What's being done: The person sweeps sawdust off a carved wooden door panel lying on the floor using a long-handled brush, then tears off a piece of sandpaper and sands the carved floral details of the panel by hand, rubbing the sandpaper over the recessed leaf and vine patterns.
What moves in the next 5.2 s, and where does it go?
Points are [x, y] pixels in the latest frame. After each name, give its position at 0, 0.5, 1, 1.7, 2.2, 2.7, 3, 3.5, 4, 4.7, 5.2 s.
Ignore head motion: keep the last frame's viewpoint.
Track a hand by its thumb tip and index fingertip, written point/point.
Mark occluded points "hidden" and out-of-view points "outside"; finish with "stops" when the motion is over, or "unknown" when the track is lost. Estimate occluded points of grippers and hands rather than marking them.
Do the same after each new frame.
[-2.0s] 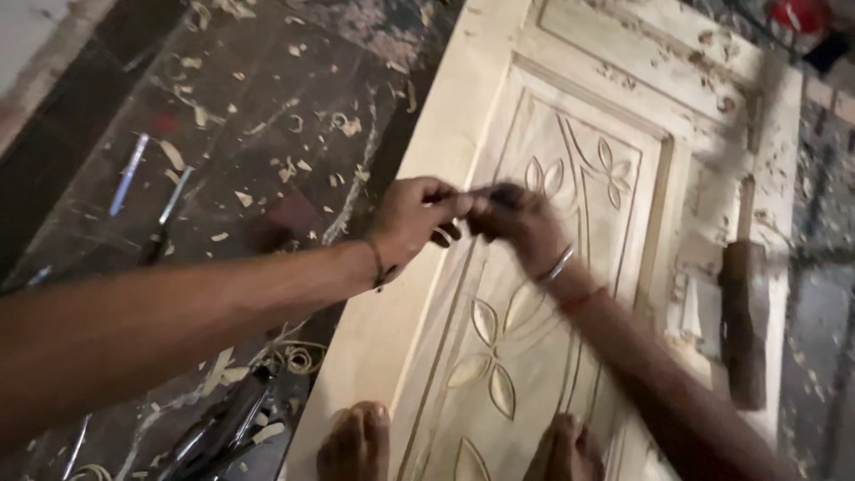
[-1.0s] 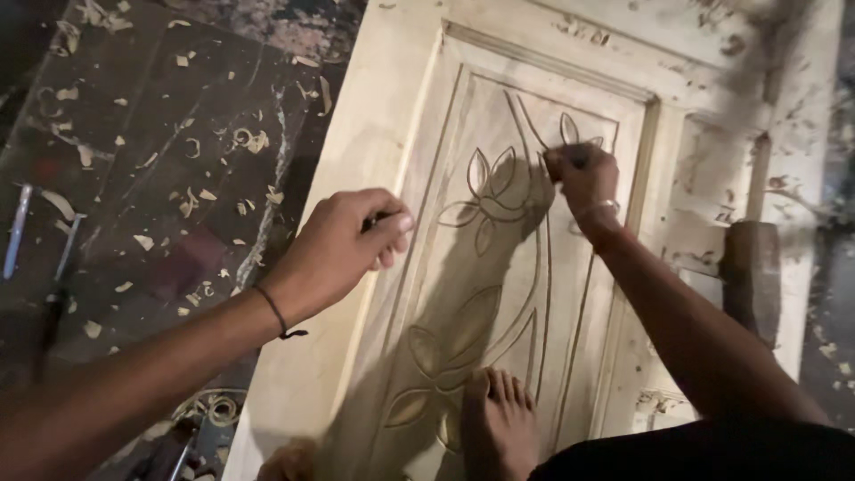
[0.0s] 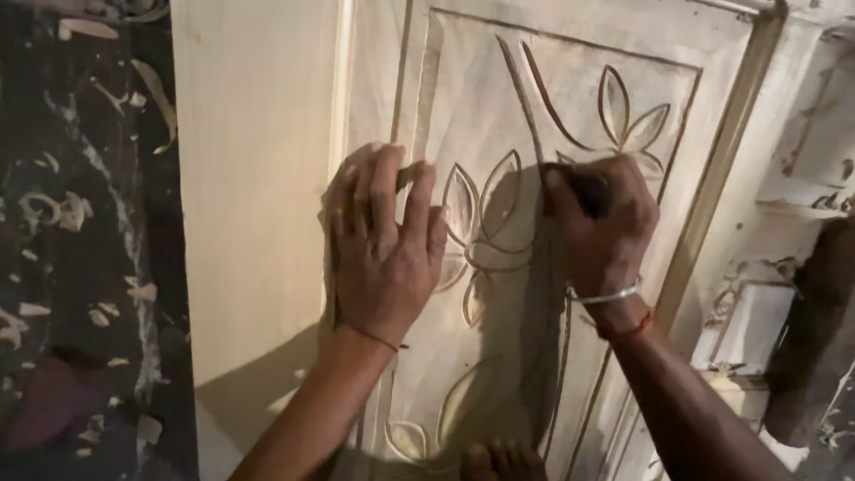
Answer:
small folded piece of dark sandpaper: [583, 188] [573, 194] [550, 115] [543, 101] [544, 122] [558, 172] [563, 175] [556, 172] [543, 139] [547, 170] [510, 70]
right hand: [554, 178]/[574, 179] [542, 152]/[567, 163] [533, 126]/[555, 145] [524, 100]/[548, 115] [525, 115]/[548, 126] [546, 167]/[551, 155] [543, 167]/[554, 158] [540, 165]/[548, 158] [528, 131]/[537, 134] [524, 146]/[533, 145] [517, 112]/[527, 113]

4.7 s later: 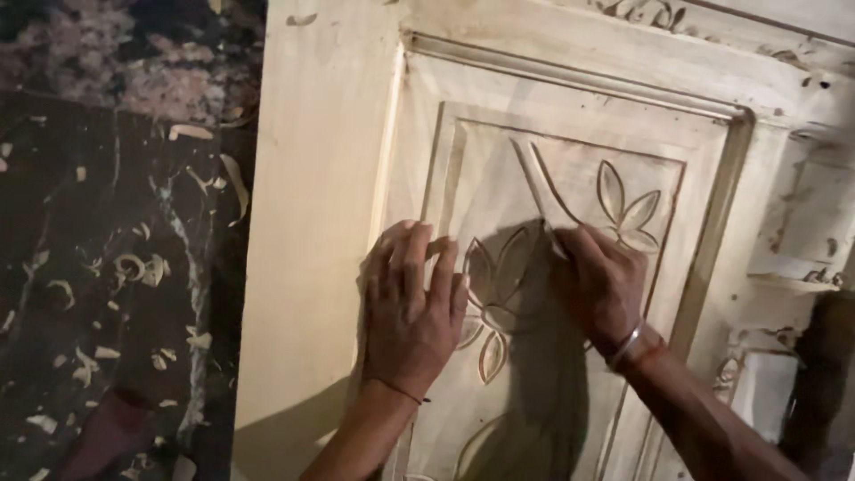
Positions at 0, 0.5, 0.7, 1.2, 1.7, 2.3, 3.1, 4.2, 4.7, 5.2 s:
small folded piece of dark sandpaper: [560, 242] [527, 157] [563, 256] [554, 188] [540, 159] [532, 142] [554, 182] [547, 219] [539, 190] [545, 179]
right hand: [539, 221]/[547, 220] [533, 191]/[542, 193] [546, 234]/[549, 226] [538, 182]/[556, 198] [534, 180]/[547, 181] [531, 169]/[553, 182] [530, 171]/[555, 185] [531, 201]/[538, 202] [525, 188]/[533, 185] [532, 192]/[536, 187]

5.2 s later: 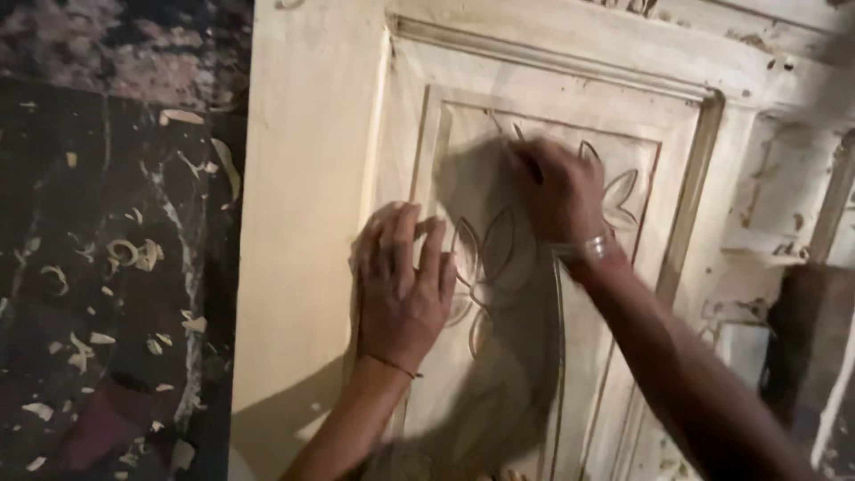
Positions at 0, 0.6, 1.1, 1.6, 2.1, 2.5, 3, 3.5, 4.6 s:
small folded piece of dark sandpaper: [526, 160] [542, 236] [531, 189] [546, 245] [539, 182] [526, 168] [530, 199] [532, 215] [518, 147]
left hand: [449, 253]/[433, 216] [443, 242]/[429, 208] stops
right hand: [515, 173]/[518, 168] [535, 219]/[535, 219] [524, 210]/[533, 215] [531, 223]/[542, 225] [519, 187]/[536, 194] [523, 189]/[535, 194] [517, 194]/[523, 189] [531, 224]/[537, 222] [516, 173]/[530, 179]

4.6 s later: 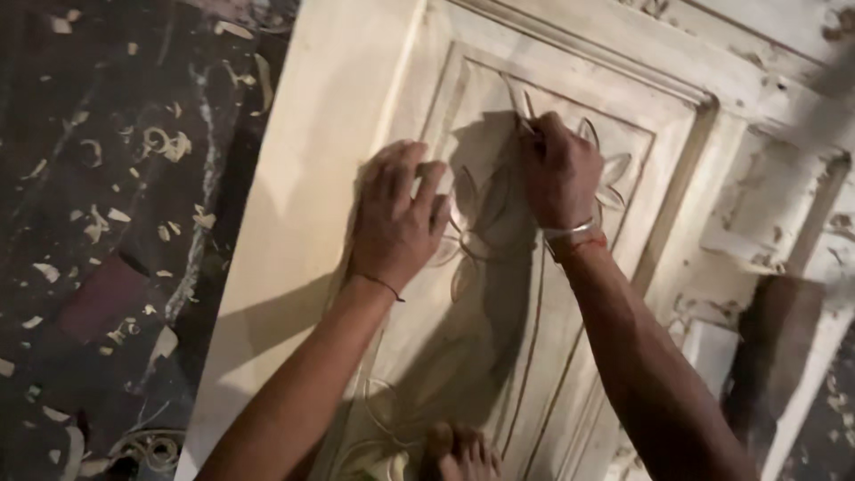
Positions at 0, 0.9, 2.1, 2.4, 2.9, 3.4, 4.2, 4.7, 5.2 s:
small folded piece of dark sandpaper: [532, 132] [543, 212] [541, 213] [545, 242] [551, 190] [548, 171] [546, 176] stops
right hand: [526, 156]/[538, 164] [535, 179]/[544, 185] [535, 214]/[545, 232] [531, 234]/[540, 245] [539, 186]/[551, 209] [532, 171]/[546, 190] [531, 164]/[547, 180] [527, 162]/[549, 182] [535, 177]/[547, 191]

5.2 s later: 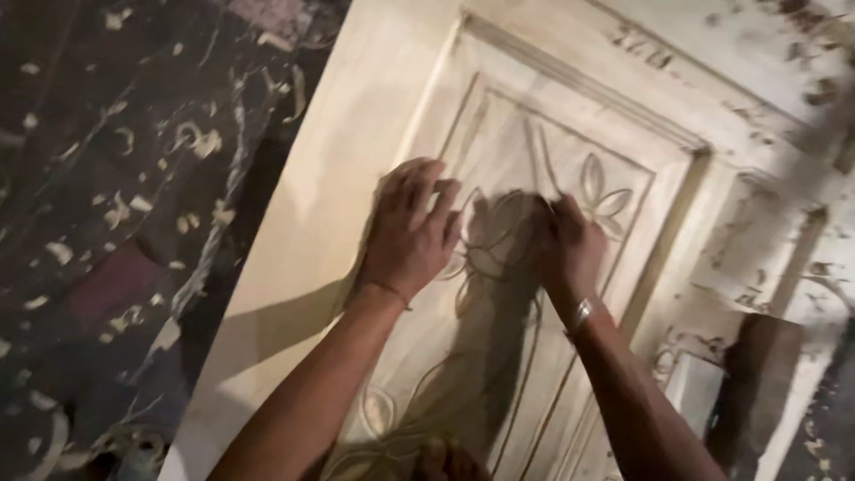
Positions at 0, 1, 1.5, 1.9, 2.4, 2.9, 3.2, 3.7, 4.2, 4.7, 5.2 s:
small folded piece of dark sandpaper: [550, 211] [542, 233] [539, 247] [553, 250] [547, 251] [517, 270] [513, 270] [494, 261] [482, 259] stops
right hand: [540, 205]/[550, 220] [532, 223]/[545, 225] [531, 235]/[543, 245] [551, 260]/[550, 253] [554, 280]/[531, 259] [535, 283]/[521, 260] [521, 286]/[515, 259] [504, 287]/[493, 260] [495, 279]/[490, 255] [493, 289]/[482, 256] [497, 288]/[489, 255]

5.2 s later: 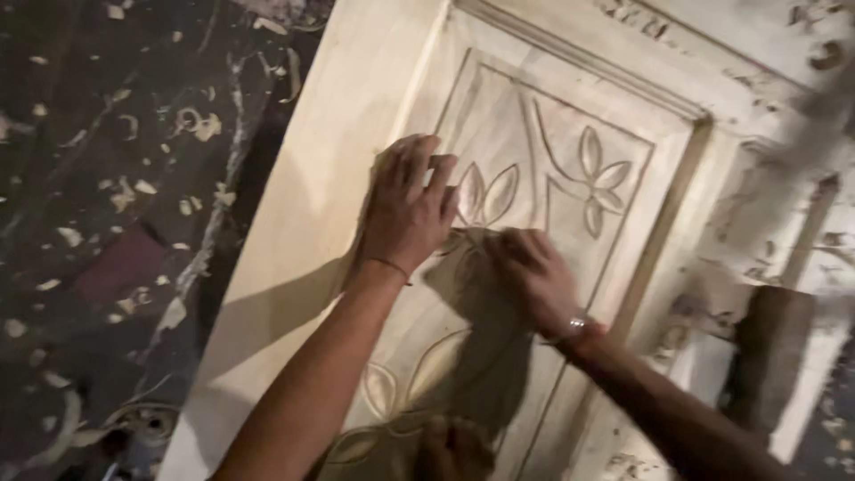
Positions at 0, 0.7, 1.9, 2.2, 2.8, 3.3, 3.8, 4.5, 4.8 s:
small folded piece of dark sandpaper: [486, 242] [501, 246] [533, 236] [539, 229] [544, 221] [562, 246] [533, 248] [530, 226] [530, 234]
right hand: [497, 267]/[488, 234] [513, 267]/[505, 232] [545, 256]/[525, 233] [546, 255]/[527, 234] [548, 246]/[529, 228] [555, 248]/[555, 232] [532, 247]/[538, 223] [525, 230]/[537, 206] [527, 229]/[536, 206]

